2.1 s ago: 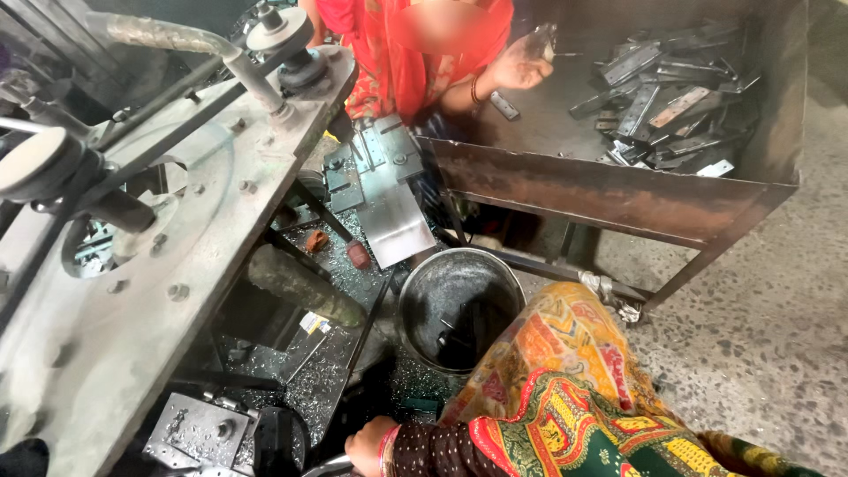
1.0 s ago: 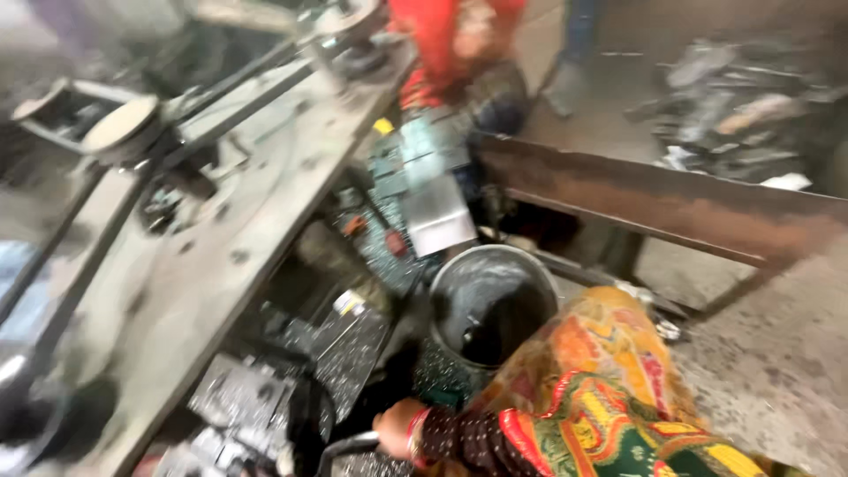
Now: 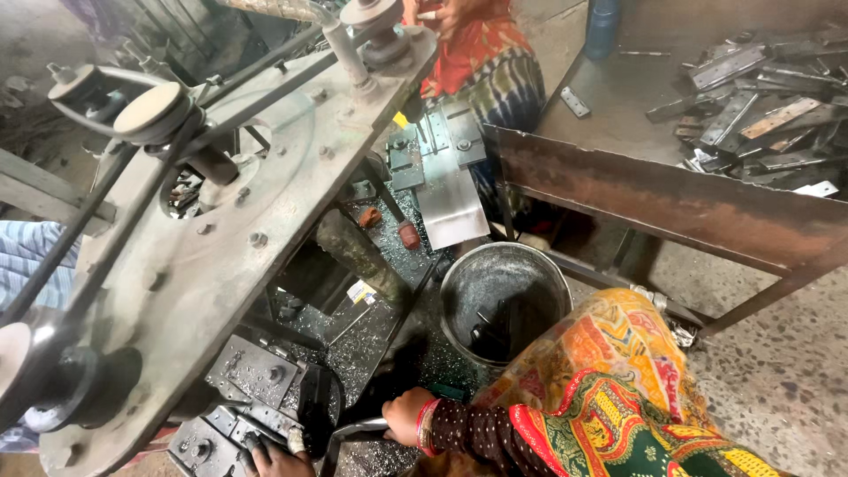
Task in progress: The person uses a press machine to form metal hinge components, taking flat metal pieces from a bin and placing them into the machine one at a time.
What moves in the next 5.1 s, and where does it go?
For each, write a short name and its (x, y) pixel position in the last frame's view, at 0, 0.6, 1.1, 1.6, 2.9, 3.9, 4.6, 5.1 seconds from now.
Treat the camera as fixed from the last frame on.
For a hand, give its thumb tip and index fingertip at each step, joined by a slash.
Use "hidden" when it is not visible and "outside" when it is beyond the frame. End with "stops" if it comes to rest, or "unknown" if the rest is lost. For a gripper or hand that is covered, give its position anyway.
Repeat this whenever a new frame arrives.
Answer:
bent metal lever handle: (364, 425) (364, 426) (366, 427) (370, 422) (365, 394) stops
steel hinge: (260, 428) (261, 429) (262, 428) (266, 421) (264, 392) (243, 403) (241, 399) (231, 392)
left hand: (296, 425)/(253, 430) (294, 425)/(257, 432) (296, 426)/(257, 433) (302, 431)/(262, 429) (291, 412)/(266, 393) (283, 419)/(255, 408) (274, 420)/(249, 410) (270, 407)/(246, 399)
right hand: (389, 438)/(401, 419) (389, 438)/(401, 420) (391, 438)/(403, 420) (394, 432)/(406, 415) (388, 404)/(400, 392) (399, 403)/(407, 393) stops

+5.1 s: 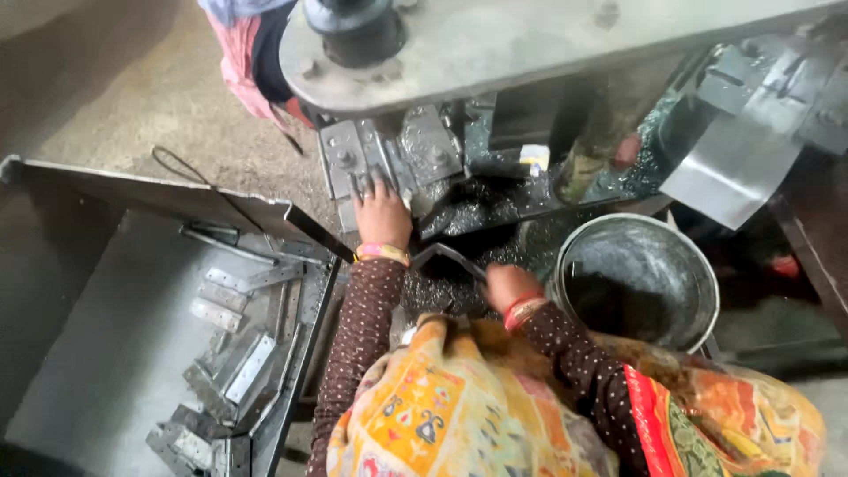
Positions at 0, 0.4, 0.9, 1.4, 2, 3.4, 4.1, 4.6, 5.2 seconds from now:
steel hinge: (382, 170) (382, 160) (380, 164) (374, 161) (390, 176) (399, 186) (397, 186) (392, 174) (390, 164)
left hand: (398, 206)/(386, 185) (394, 199)/(383, 183) (392, 198)/(384, 184) (387, 187)/(383, 181) (398, 207)/(395, 187) (417, 227)/(402, 209) (417, 229)/(401, 210) (403, 204)/(396, 198) (400, 198)/(395, 189)
right hand: (480, 292)/(493, 288) (478, 285)/(492, 285) (474, 287)/(484, 283) (467, 277)/(483, 273) (472, 282)/(489, 277) (472, 283)/(489, 277) (474, 279)/(487, 277) (473, 275)/(489, 271) (472, 274)/(489, 270)

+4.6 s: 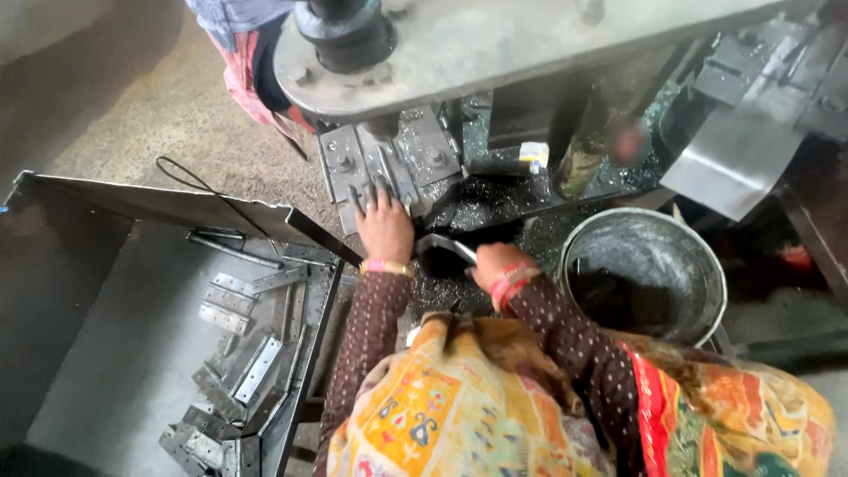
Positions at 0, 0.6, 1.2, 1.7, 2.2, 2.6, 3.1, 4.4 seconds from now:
steel hinge: (387, 175) (385, 165) (380, 151) (372, 141) stops
steel hinge: (278, 278) (278, 278) (278, 278) (278, 278) (275, 279) (273, 279) (271, 279) (377, 211)
left hand: (399, 205)/(392, 200) (396, 199)/(391, 191) (393, 182)/(387, 167) (386, 234)/(371, 218) (277, 292)/(263, 270) (265, 295)/(269, 280) (291, 276)/(281, 266) (373, 246)/(355, 198)
right hand: (471, 274)/(487, 270) (470, 273)/(487, 269) (480, 276)/(496, 272) (490, 280)/(512, 278) (486, 280)/(516, 276) (488, 280)/(517, 275) (488, 278)/(517, 274) (481, 287)/(503, 286)

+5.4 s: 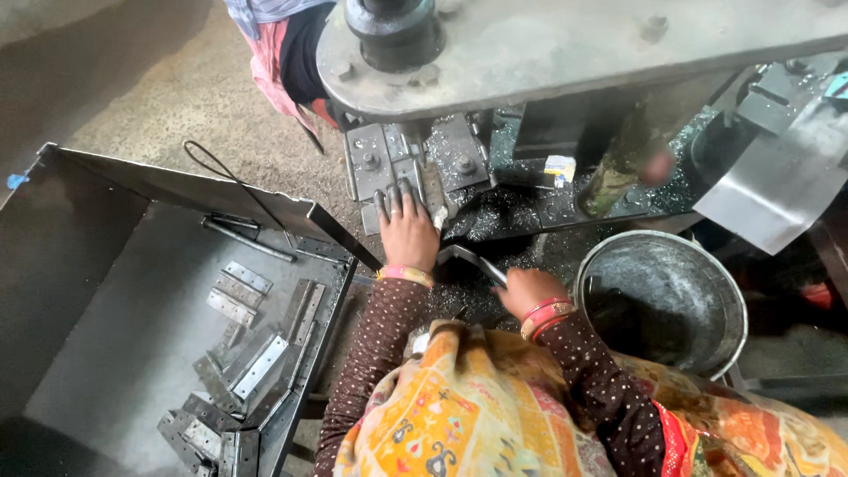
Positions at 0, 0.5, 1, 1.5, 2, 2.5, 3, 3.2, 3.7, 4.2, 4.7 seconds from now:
steel hinge: (417, 188) (419, 185) (416, 184) (412, 165) (410, 162) (404, 160) (403, 145) (407, 144) (425, 199) (404, 182) (403, 195)
left hand: (431, 218)/(410, 190) (428, 215)/(409, 184) (428, 219)/(414, 196) (418, 205)/(407, 179) (419, 188)/(411, 162) (413, 199)/(408, 177) (408, 179)/(405, 160) (409, 177)/(405, 159) (421, 238)/(417, 221) (414, 185)/(409, 177) (413, 244)/(394, 216)

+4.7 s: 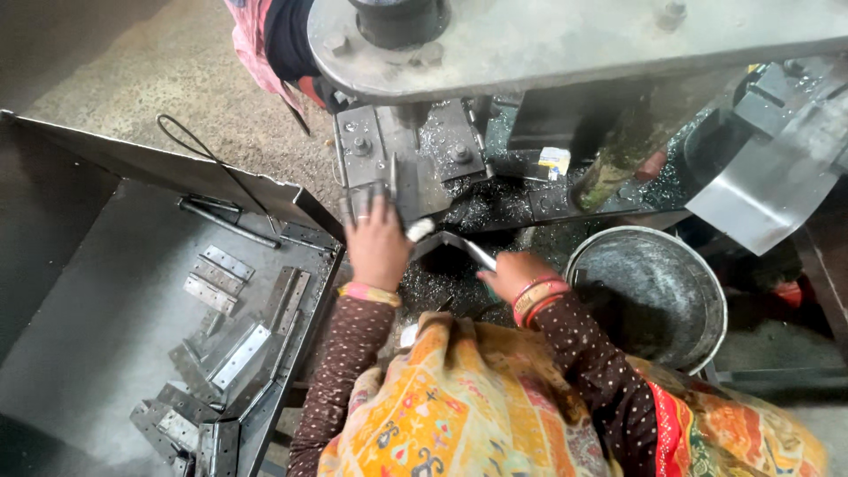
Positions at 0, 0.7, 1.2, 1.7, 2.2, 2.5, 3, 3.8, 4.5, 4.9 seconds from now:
steel hinge: (395, 186) (405, 161) (400, 153) (398, 144) (401, 139) (397, 138) (384, 127) (396, 130) stops
brownish steel hinge: (288, 299) (288, 299) (288, 299) (288, 299) (288, 299) (288, 299) (288, 299) (285, 301) (284, 293) (359, 195)
left hand: (405, 236)/(385, 207) (411, 196)/(402, 171) (406, 189)/(400, 165) (406, 178)/(399, 158) (411, 181)/(408, 175) (405, 179)/(402, 162) (400, 171)/(398, 165) (299, 307)/(283, 300) (281, 311)/(277, 298) (351, 235)/(343, 200)
right hand: (480, 277)/(503, 276) (492, 280)/(505, 278) (495, 292)/(512, 293) (491, 284)/(508, 283) (492, 287)/(511, 289) (487, 277)/(504, 276) (490, 282)/(506, 278) (498, 288)/(529, 287) (491, 285)/(518, 285) (486, 289)/(510, 288)

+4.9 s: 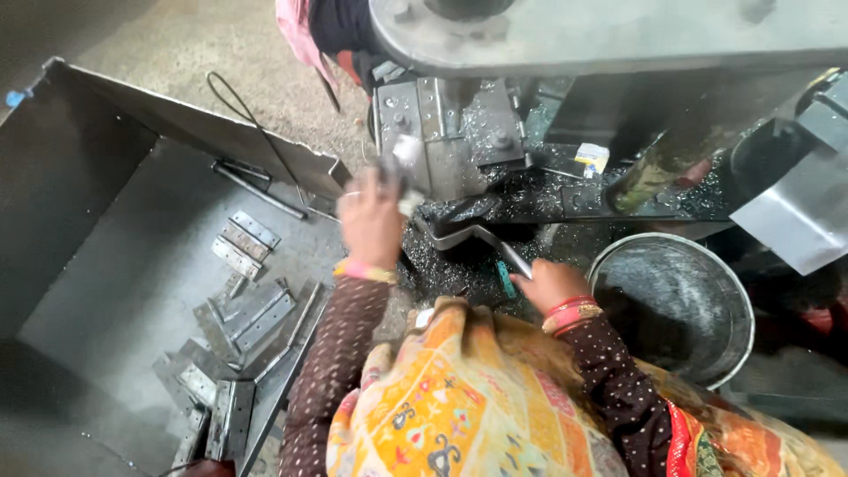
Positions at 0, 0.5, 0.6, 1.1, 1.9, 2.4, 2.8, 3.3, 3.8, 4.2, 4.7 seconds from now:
brownish steel hinge: (401, 166) (454, 174) (452, 163) (452, 155) (441, 133) (440, 126) (440, 109) (464, 170) (449, 154) (448, 171) (452, 152)
left hand: (386, 206)/(383, 170) (456, 215)/(444, 183) (461, 201)/(447, 175) (452, 192)/(444, 163) (445, 171)/(441, 150) (442, 163)/(441, 145) (441, 139)/(440, 139) (465, 213)/(460, 191) (448, 174)/(445, 163) (416, 199)/(409, 168) (465, 193)/(449, 169)

